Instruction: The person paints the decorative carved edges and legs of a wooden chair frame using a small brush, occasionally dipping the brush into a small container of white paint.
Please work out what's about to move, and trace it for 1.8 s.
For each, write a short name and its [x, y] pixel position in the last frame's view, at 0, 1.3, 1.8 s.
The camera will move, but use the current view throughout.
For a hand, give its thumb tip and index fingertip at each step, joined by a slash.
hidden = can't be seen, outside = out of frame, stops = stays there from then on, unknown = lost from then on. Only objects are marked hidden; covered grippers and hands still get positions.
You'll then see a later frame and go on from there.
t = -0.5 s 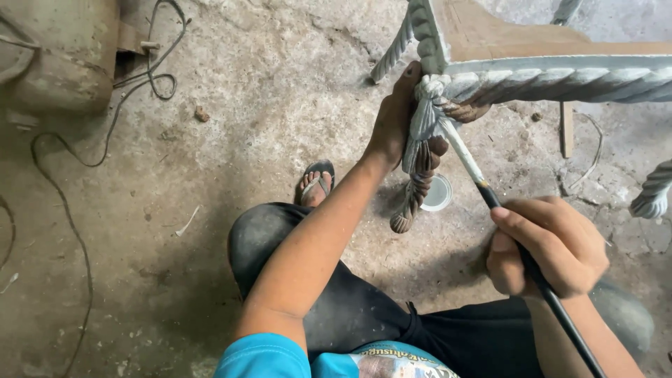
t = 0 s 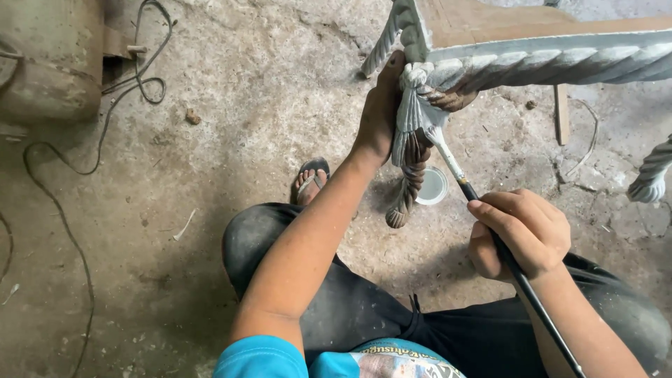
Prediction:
carved wooden chair frame: [502, 65] [497, 61] [495, 53]
right hand: [485, 221]/[470, 209] [492, 208]/[482, 204] [487, 219]/[474, 211]

